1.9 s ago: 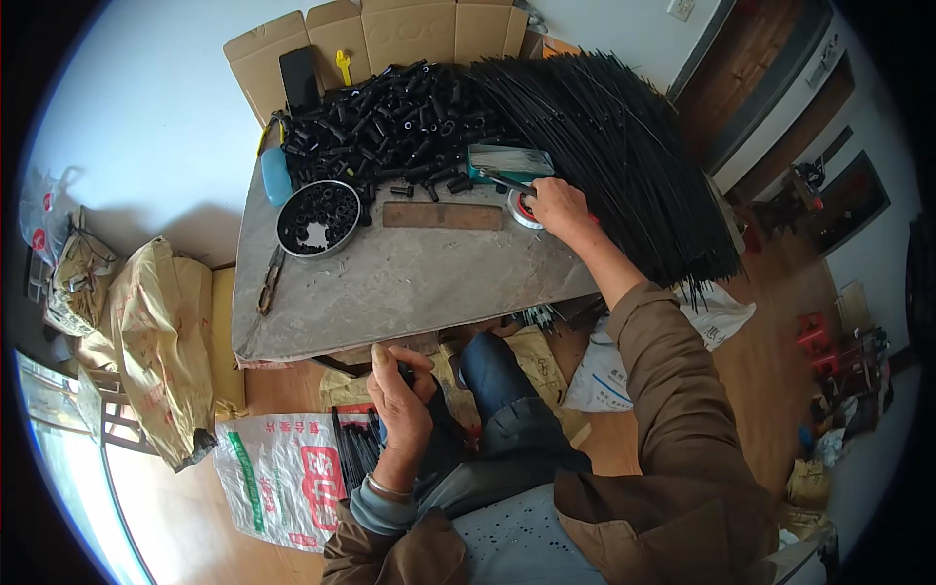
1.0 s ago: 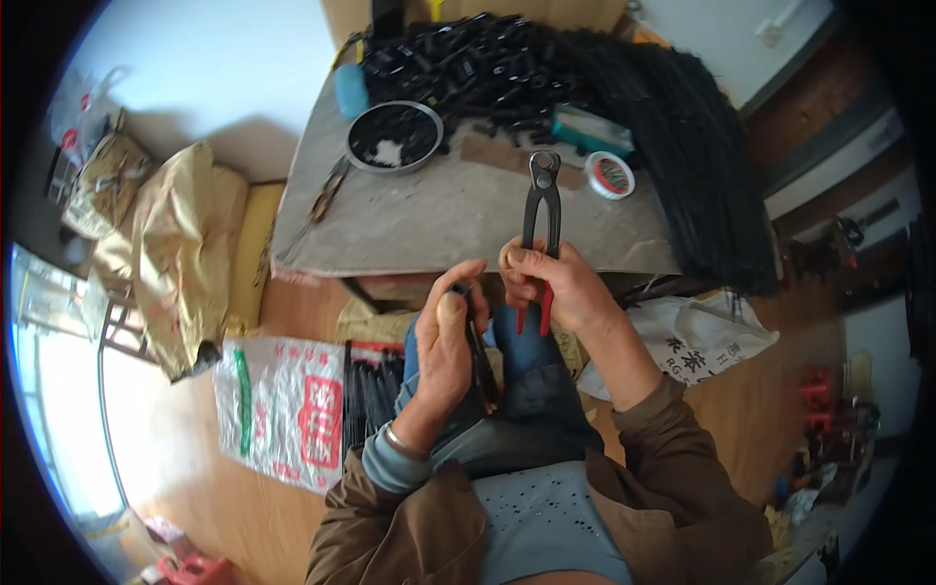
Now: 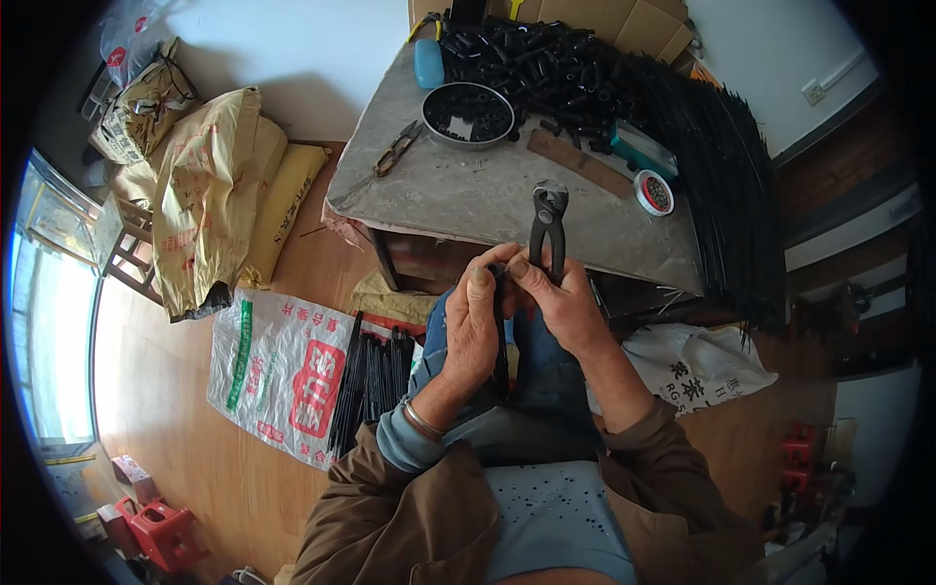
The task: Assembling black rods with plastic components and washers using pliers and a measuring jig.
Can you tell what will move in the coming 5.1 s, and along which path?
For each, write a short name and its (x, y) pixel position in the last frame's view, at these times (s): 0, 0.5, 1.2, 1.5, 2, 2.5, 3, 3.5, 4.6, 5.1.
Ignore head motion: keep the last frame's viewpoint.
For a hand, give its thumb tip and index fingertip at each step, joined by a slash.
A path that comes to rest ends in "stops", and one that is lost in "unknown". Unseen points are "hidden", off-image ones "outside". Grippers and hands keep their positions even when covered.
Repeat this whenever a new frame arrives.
red-handled end-cutting pliers: (546, 253) (545, 253) (539, 281) (588, 328) (593, 359) (592, 369) (591, 360) (594, 388) (591, 366) (609, 383)
bundle of black rods with plastic fitting: (500, 333) (498, 329) (497, 331) (489, 342) (517, 356) (516, 357) hidden hidden hidden hidden
left hand: (480, 267)/(513, 248) (481, 266)/(512, 250) (480, 254)/(518, 267) (470, 239)/(517, 282) (519, 253)/(544, 302) (517, 254)/(545, 306) (526, 272)/(548, 313) (523, 271)/(546, 313) (525, 263)/(544, 309) (546, 279)/(557, 324)
right hand: (516, 265)/(506, 278) (515, 259)/(505, 275) (517, 282)/(517, 275) (575, 340)/(553, 326) (580, 376)/(558, 361) (576, 382)/(554, 377) (593, 379)/(588, 348) (579, 391)/(553, 390) (573, 368)/(561, 363) (582, 382)/(592, 404)

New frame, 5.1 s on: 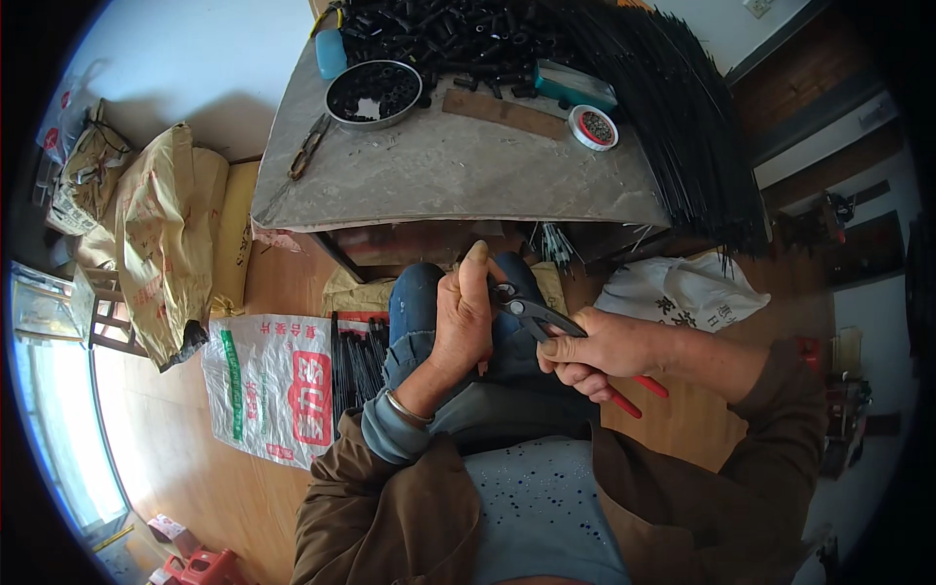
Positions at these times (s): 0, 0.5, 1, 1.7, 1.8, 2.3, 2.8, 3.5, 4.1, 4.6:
red-handled end-cutting pliers: (570, 344) (569, 363) (568, 358) (580, 358) (584, 357) (567, 348) (513, 322) (506, 288) stops
bundle of black rods with plastic fitting: hidden hidden hidden (501, 348) (504, 348) (509, 346) (460, 321) stops
left hand: (475, 245)/(502, 289) (478, 260)/(505, 304) (484, 266)/(509, 309) (474, 258)/(503, 304) (480, 259)/(507, 305) (478, 263)/(511, 308) (394, 224)/(453, 257) (389, 227)/(455, 247) (396, 229)/(457, 250) (398, 229)/(458, 245)
right hand: (539, 349)/(557, 369) (536, 363)/(561, 386) (539, 353)/(559, 367) (558, 369)/(547, 377) (560, 370)/(555, 379) (543, 361)/(554, 365) (488, 332)/(492, 333) (515, 295)/(509, 271) (503, 305)/(496, 274) (505, 303)/(489, 265)

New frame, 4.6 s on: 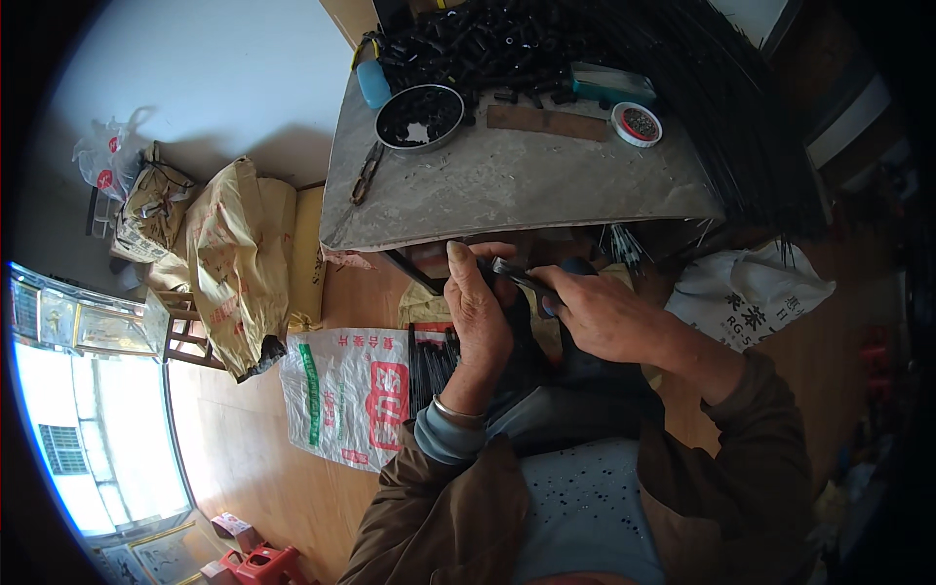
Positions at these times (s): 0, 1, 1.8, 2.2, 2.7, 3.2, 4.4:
red-handled end-cutting pliers: (556, 297) (588, 318) (585, 330) (582, 334) (566, 337) (602, 367) (608, 306)
bundle of black rods with plastic fitting: (515, 325) (519, 342) (520, 342) (525, 350) (526, 354) hidden hidden
left hand: (450, 245)/(510, 254) (462, 253)/(529, 287) (470, 245)/(534, 281) (475, 247)/(533, 289) (470, 251)/(528, 286) (511, 273)/(563, 299) (490, 247)/(538, 274)
right hand: (559, 307)/(541, 271) (561, 335)/(546, 332) (567, 343)/(551, 344) (559, 344)/(562, 358) (544, 345)/(545, 358) (610, 350)/(614, 391) (621, 321)/(605, 303)

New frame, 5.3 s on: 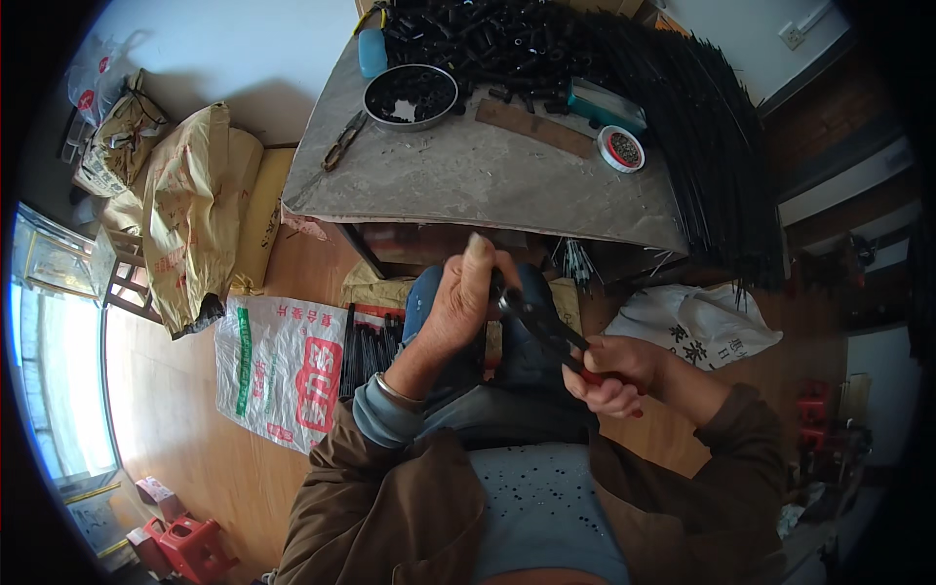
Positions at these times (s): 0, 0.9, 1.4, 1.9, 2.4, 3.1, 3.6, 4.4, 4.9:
red-handled end-cutting pliers: (566, 348) (619, 134) (627, 126) (636, 122) (558, 201) (516, 210) (502, 226) (493, 239) (494, 235)
bundle of black rods with plastic fitting: hidden (481, 303) (493, 290) (495, 304) (492, 314) (477, 326) (468, 327) (461, 324) (457, 319)
left hand: (470, 228)/(505, 288) (441, 219)/(497, 259) (473, 237)/(502, 257) (474, 243)/(505, 257) (482, 248)/(504, 229) (462, 267)/(478, 225) (446, 265)/(462, 227) (436, 249)/(468, 228) (436, 246)/(468, 228)
right hand: (589, 352)/(577, 399) (623, 148)/(630, 146) (625, 140)/(634, 140) (628, 137)/(633, 142) (550, 180)/(539, 200) (482, 213)/(482, 236) (470, 225)/(470, 231) (466, 249)/(461, 259) (471, 249)/(467, 258)

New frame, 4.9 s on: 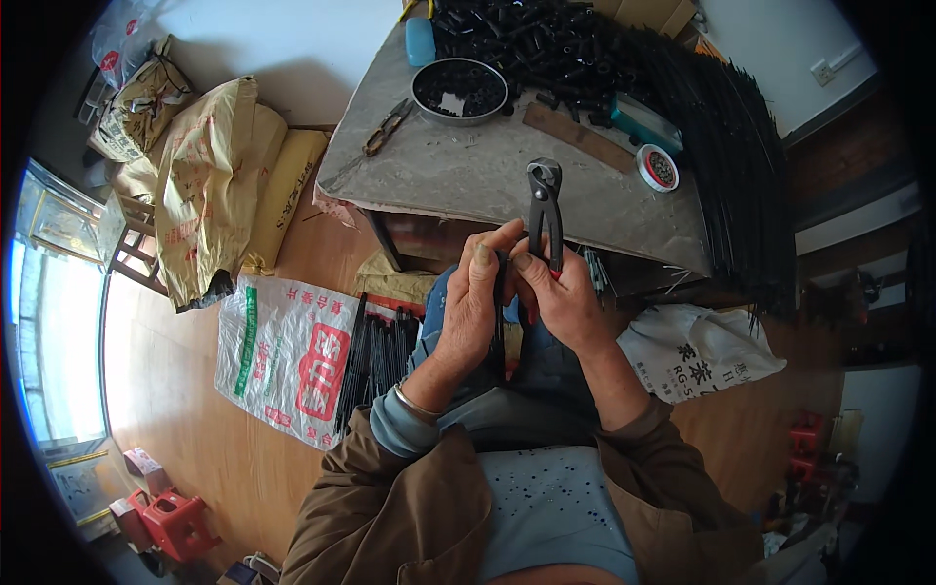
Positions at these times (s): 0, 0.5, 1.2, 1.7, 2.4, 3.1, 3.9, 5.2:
red-handled end-cutting pliers: (544, 241) (547, 241) (549, 258) (588, 296) (601, 349) (617, 350) (615, 352) (627, 360)
left hand: (487, 246)/(516, 230) (486, 248)/(518, 229) (491, 247)/(524, 238) (478, 218)/(524, 275) (519, 221)/(550, 284) (541, 231)/(569, 292) (539, 231)/(568, 288) (541, 242)/(560, 295)
right hand: (521, 252)/(514, 261) (520, 254)/(515, 263) (513, 261)/(510, 261) (572, 312)/(553, 288) (586, 365)/(568, 357) (611, 372)/(593, 366) (597, 366)/(580, 352) (607, 370)/(594, 371)

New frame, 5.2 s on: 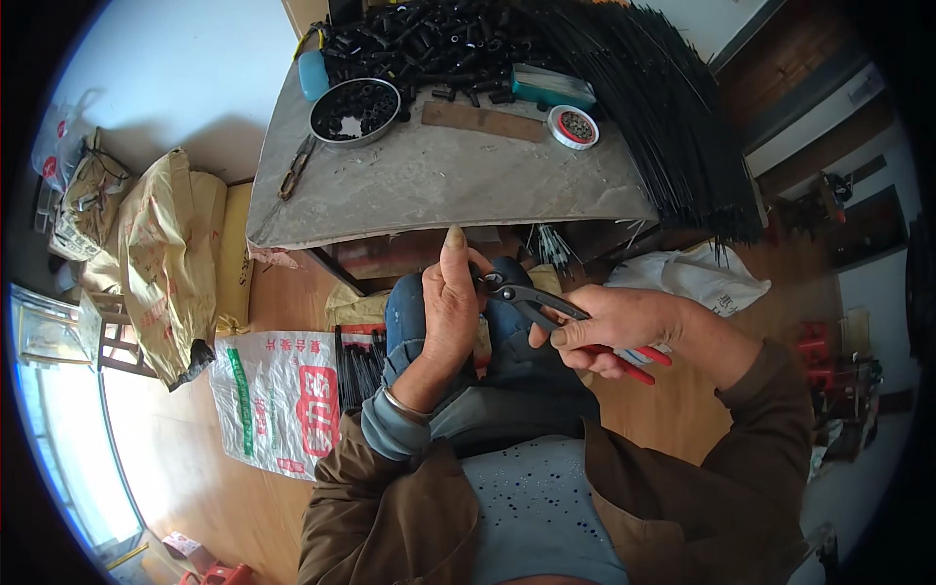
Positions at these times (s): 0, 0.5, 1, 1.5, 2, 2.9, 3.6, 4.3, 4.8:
red-handled end-cutting pliers: (570, 323) (510, 247) (526, 167) (544, 172) stops
bundle of black rods with plastic fitting: hidden (441, 307) (277, 390) hidden hidden hidden hidden hidden hidden
bunch of thin black hinged rods: hidden hidden hidden hidden hidden (641, 50) (448, 47) outside (442, 39)
left hand: (450, 230)/(490, 276) (383, 198)/(425, 198) (205, 306)/(208, 305) (315, 327)/(312, 335) (344, 310)/(353, 315) (362, 319)/(365, 315) (485, 29)/(518, 57) outside outside
right hand: (552, 338)/(543, 343) (499, 267)/(512, 246) (522, 157)/(539, 146) (614, 83)/(628, 81) (631, 55)/(651, 63) (634, 52)/(645, 55) (498, 120)/(504, 125) (418, 156)/(426, 179) (487, 110)/(453, 120)

